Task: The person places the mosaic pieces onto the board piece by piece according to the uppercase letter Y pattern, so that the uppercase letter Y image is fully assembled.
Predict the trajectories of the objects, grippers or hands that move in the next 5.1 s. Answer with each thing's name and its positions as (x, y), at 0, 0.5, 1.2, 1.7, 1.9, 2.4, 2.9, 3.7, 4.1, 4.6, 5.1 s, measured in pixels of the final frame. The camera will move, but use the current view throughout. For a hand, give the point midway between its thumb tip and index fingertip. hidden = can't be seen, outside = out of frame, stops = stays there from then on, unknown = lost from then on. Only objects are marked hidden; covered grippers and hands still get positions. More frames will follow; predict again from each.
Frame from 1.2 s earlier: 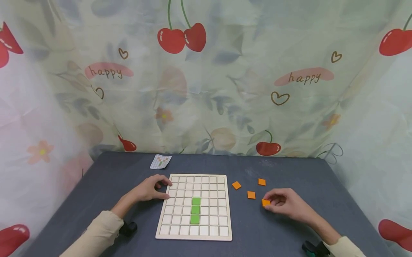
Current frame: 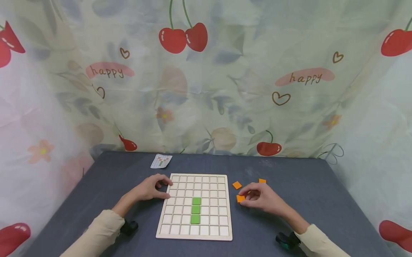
orange square mosaic tile: (241, 198) (223, 197) (204, 191) (195, 189) (191, 186) (185, 184) (182, 185) stops
right hand: (239, 197) (221, 196) (203, 189) (194, 187) (190, 185) (184, 182) (182, 183) (181, 183) (181, 183) (184, 181) (200, 179)

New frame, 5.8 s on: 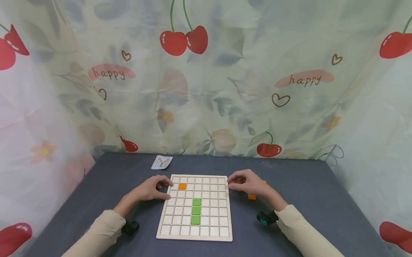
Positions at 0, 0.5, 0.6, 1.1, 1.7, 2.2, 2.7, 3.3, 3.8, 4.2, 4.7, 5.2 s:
orange square mosaic tile: (252, 196) (252, 196) (252, 196) (252, 196) (252, 196) (252, 196) (252, 196) (251, 190) (243, 191) (235, 190) (227, 189) (216, 188)
right hand: (227, 182) (246, 184) (249, 185) (250, 190) (248, 194) (249, 195) (249, 195) (249, 190) (241, 190) (233, 189) (225, 188) (215, 188)

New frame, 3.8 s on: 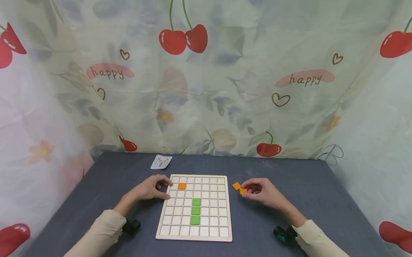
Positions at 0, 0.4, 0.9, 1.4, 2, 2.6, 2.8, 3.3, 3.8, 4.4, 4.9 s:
orange square mosaic tile: (243, 191) (235, 190) (227, 189) (216, 188) (201, 189) (193, 189) (191, 190) (191, 190) stops
right hand: (241, 190) (233, 189) (225, 188) (215, 188) (200, 188) (192, 188) (191, 188) (189, 189) stops

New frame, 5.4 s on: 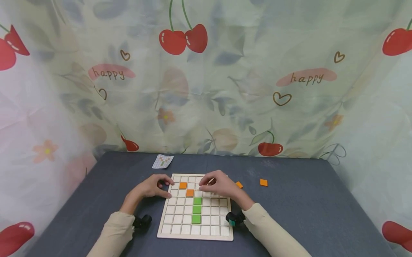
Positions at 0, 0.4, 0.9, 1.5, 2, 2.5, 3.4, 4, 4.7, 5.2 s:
orange square mosaic tile: (239, 184) (239, 184) (239, 184) (239, 184) (238, 185) (239, 186) (238, 184) (225, 183) (213, 187) (208, 190)
right hand: (201, 185) (221, 183) (236, 184) (235, 184) (236, 184) (237, 185) (234, 182) (222, 182) (210, 186) (206, 188)

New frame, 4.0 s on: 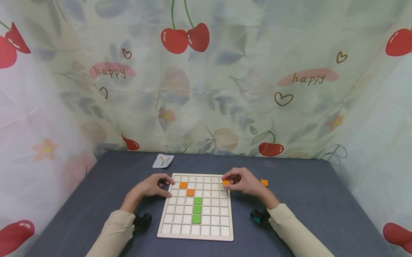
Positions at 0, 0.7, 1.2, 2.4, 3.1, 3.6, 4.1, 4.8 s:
orange square mosaic tile: (226, 183) (213, 187) (209, 189) (207, 191) stops
right hand: (223, 182) (210, 186) (206, 188) (203, 189) (203, 190) (204, 190) (205, 190) (225, 186)

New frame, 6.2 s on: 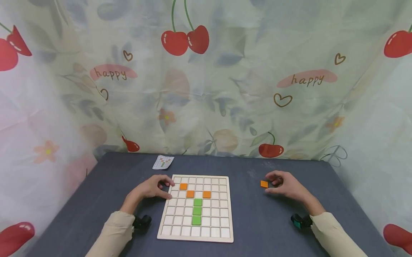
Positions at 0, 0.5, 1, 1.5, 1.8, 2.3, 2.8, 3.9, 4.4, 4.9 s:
orange square mosaic tile: (264, 183) (264, 183) (264, 184) (263, 184) (260, 183) (249, 185) (242, 189) (224, 187) (219, 186) (216, 186)
right hand: (264, 182) (262, 181) (261, 183) (261, 182) (258, 182) (248, 185) (240, 188) (222, 186) (217, 184) (214, 184)

